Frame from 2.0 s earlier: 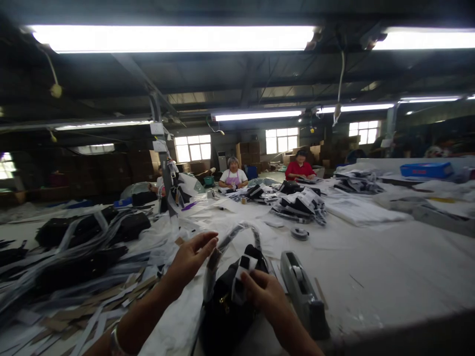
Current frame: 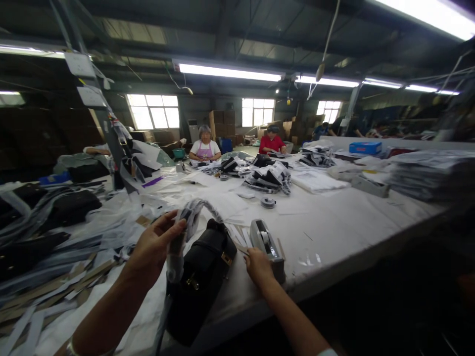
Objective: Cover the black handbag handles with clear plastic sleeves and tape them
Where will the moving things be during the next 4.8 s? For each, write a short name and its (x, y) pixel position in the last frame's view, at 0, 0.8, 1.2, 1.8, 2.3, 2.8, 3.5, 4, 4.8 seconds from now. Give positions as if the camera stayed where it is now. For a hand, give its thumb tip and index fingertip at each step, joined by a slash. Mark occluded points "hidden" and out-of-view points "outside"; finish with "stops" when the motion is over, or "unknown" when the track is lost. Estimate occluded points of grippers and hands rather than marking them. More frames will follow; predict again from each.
black handbag with wrapped handle: (200, 277) (203, 270) (202, 276) (204, 275) (201, 278) (204, 278) (206, 284) (204, 288) (208, 279)
coiled black strap in plastic: (187, 220) (189, 222) (203, 224) (204, 225) (199, 226) (199, 228) (206, 229) stops
brown cardboard strip: (242, 251) (235, 227) (207, 233) (183, 225) (173, 231) (178, 237) (190, 242) (189, 248) (194, 244)
left hand: (190, 222)/(182, 211) (187, 226)/(182, 219) (197, 235)/(192, 224) (198, 239)/(188, 234) (195, 242)/(196, 230) (198, 243)/(196, 237) (193, 247)/(201, 238) (193, 246)/(199, 243) (181, 264)/(190, 227)
right hand: (246, 257)/(245, 257) (239, 237)/(234, 232) (205, 235)/(204, 243) (197, 233)/(204, 250) (195, 234)/(198, 249) (198, 249)/(188, 241) (196, 243)/(194, 239) (195, 249)/(195, 246) (195, 247)/(194, 249)

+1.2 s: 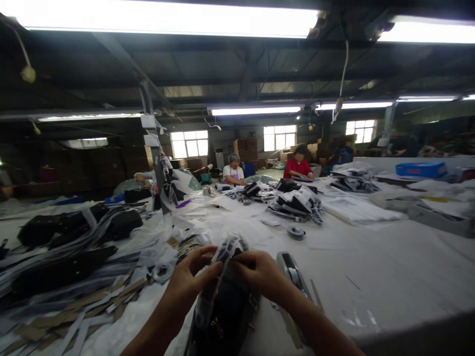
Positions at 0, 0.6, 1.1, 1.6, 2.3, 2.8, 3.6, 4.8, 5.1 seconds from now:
black handbag with wrapped handle: (225, 310) (226, 309) (220, 313) (224, 314) (228, 320) (226, 324) (231, 315) (238, 313) (235, 314)
brown cardboard strip: (232, 261) (211, 250) (203, 256) (206, 262) (217, 268) (216, 275) (220, 270) (220, 273) (220, 276)
left hand: (222, 262)/(218, 250) (224, 266)/(214, 260) (221, 269)/(222, 257) (224, 270)/(221, 264) (219, 274)/(226, 265) (220, 272)/(225, 270) (208, 291)/(218, 253) (226, 272)/(220, 264) (224, 274)/(217, 266)
right hand: (229, 263)/(228, 271) (224, 260)/(228, 279) (221, 260)/(223, 276) (224, 276)/(214, 267) (223, 270)/(219, 265) (221, 276)/(221, 274) (221, 274)/(220, 276) (304, 280)/(304, 280) (301, 287)/(301, 295)

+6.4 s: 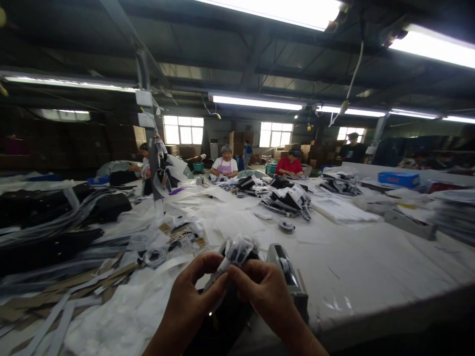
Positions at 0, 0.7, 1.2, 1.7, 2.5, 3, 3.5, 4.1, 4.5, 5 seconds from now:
black handbag with wrapped handle: (229, 311) (229, 302) (224, 307) (225, 310) (239, 274) (238, 273) (236, 272) (232, 309) (234, 332) (235, 321)
coiled black strap in plastic: (238, 251) (234, 253) (234, 254) (234, 242) (262, 227) (257, 225) (250, 221) (249, 224) (250, 227) (251, 228)
hang tags on a string: hidden hidden hidden hidden (194, 239) (199, 241) (200, 218) (205, 281) (209, 319) outside
left hand: (228, 273)/(222, 263) (228, 271)/(222, 263) (227, 272)/(221, 263) (214, 269)/(216, 254) (186, 247)/(190, 247) (201, 240)/(200, 239) (197, 202)/(196, 204) (216, 225)/(220, 223) (203, 276)/(209, 266) (230, 335)/(233, 301)
right hand: (230, 267)/(237, 293) (235, 276)/(224, 266) (228, 273)/(222, 271) (228, 248)/(222, 244) (249, 238)/(246, 245) unknown

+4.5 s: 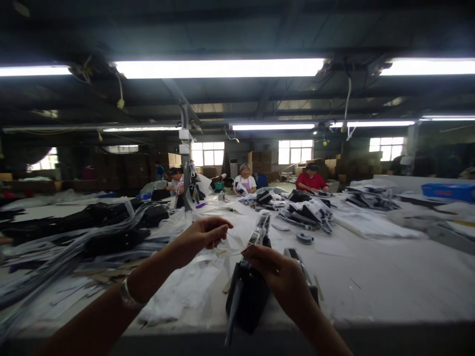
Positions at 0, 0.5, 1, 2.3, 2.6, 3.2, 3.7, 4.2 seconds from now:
hang tags on a string: (232, 255) (229, 326) (253, 281) (249, 265) (247, 254) (243, 258) (236, 271) (235, 309)
left hand: (229, 228)/(232, 228) (241, 242)/(244, 237) (248, 258)/(250, 259) (236, 252)/(237, 243) (241, 254)/(241, 243) (244, 260)/(253, 250) (229, 268)/(225, 257) (232, 310)/(226, 305)
right hand: (253, 260)/(246, 250) (261, 292)/(250, 270) (267, 284)/(262, 291) (261, 267)/(260, 266) (246, 260)/(246, 253) (243, 267)/(243, 235) (248, 259)/(249, 246) (240, 259)/(239, 264)

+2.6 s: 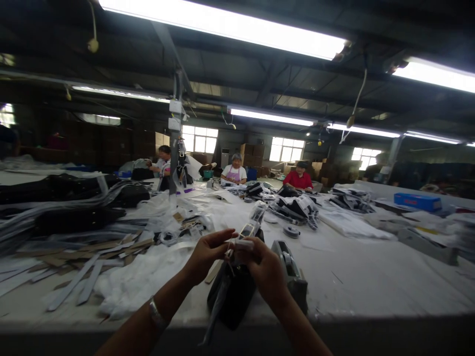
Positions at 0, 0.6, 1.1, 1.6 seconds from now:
hang tags on a string: (241, 244) (236, 248) (227, 263) (221, 306)
left hand: (234, 244)/(235, 232) (238, 252)/(250, 240) (219, 259)/(214, 246) (218, 309)/(211, 302)
right hand: (240, 252)/(240, 243) (235, 259)/(238, 223) (243, 250)/(244, 236) (233, 250)/(230, 255)

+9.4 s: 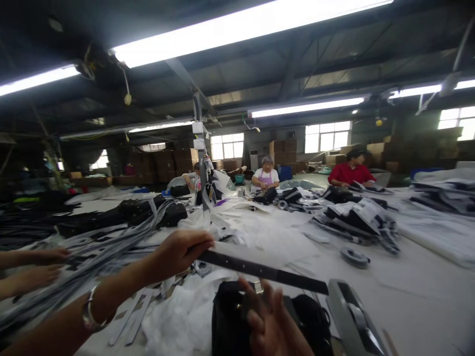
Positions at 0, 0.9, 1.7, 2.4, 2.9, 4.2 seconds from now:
black handle strap: (266, 273) (291, 314) (290, 348) outside outside outside
clear plastic sleeve: (237, 260) (242, 318) (256, 332) (262, 344) outside outside
left hand: (209, 244)/(211, 248) (265, 307)/(248, 313) (254, 335)/(251, 334) (243, 341)/(258, 350) (232, 347)/(251, 350) outside
right hand: (277, 288)/(253, 281) (320, 305)/(304, 294) outside outside outside outside

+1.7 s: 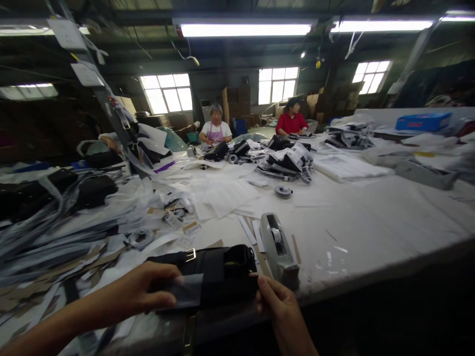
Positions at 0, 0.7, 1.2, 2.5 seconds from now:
black handle strap: (215, 290) (216, 302) (210, 312) (196, 340)
clear plastic sleeve: (182, 292) (184, 303) (176, 315) (156, 339)
left hand: (178, 297)/(177, 295) (158, 314)/(180, 310) (151, 320)/(173, 312) (121, 351)/(148, 342)
right hand: (260, 280)/(251, 278) (258, 303)/(257, 290) (257, 309)/(251, 300) outside/(240, 334)

